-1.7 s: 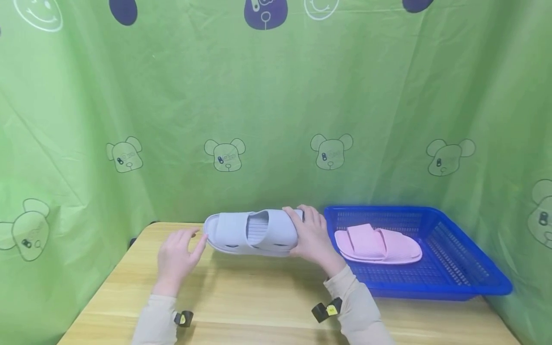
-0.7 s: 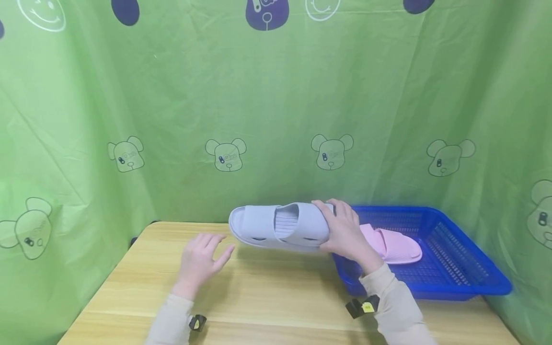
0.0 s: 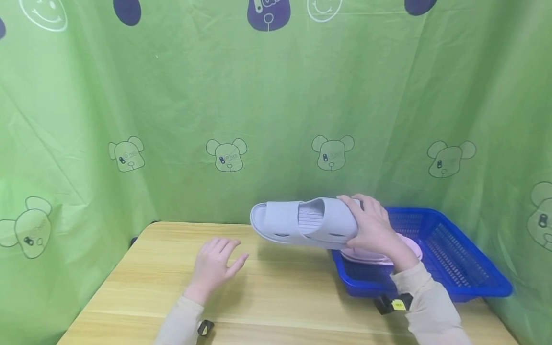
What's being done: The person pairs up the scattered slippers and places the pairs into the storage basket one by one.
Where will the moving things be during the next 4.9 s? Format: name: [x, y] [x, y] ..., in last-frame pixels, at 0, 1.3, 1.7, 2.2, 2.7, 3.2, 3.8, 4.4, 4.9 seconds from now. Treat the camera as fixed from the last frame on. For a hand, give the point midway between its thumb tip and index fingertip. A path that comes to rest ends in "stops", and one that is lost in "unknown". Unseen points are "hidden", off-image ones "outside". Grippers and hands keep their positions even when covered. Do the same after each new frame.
pair of gray slippers: [309, 221] [356, 226] [372, 225] [394, 227] [408, 232] [413, 235] [413, 239] [412, 245] [410, 249]
left hand: [258, 246] [282, 253] [295, 253] [312, 255] [323, 255] [336, 256] [348, 252] [354, 246] unknown
right hand: [355, 220] [404, 224] [419, 225] [443, 227] [455, 231] [462, 234] [462, 236] [461, 238] [455, 242]

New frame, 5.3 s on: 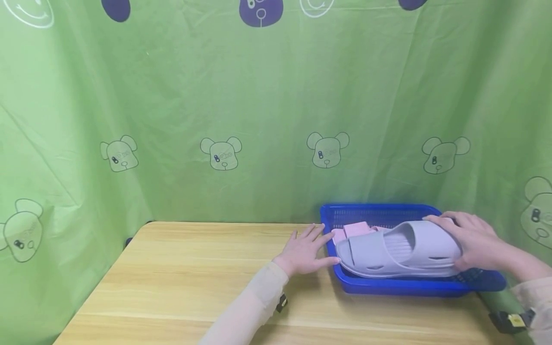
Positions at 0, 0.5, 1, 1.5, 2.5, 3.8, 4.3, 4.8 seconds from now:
pair of gray slippers: [405, 250] [405, 255] [406, 256] [406, 256] [406, 256] [407, 259] stops
right hand: [448, 241] [448, 246] [449, 248] [449, 248] [421, 239] [421, 237] [427, 241] [426, 244]

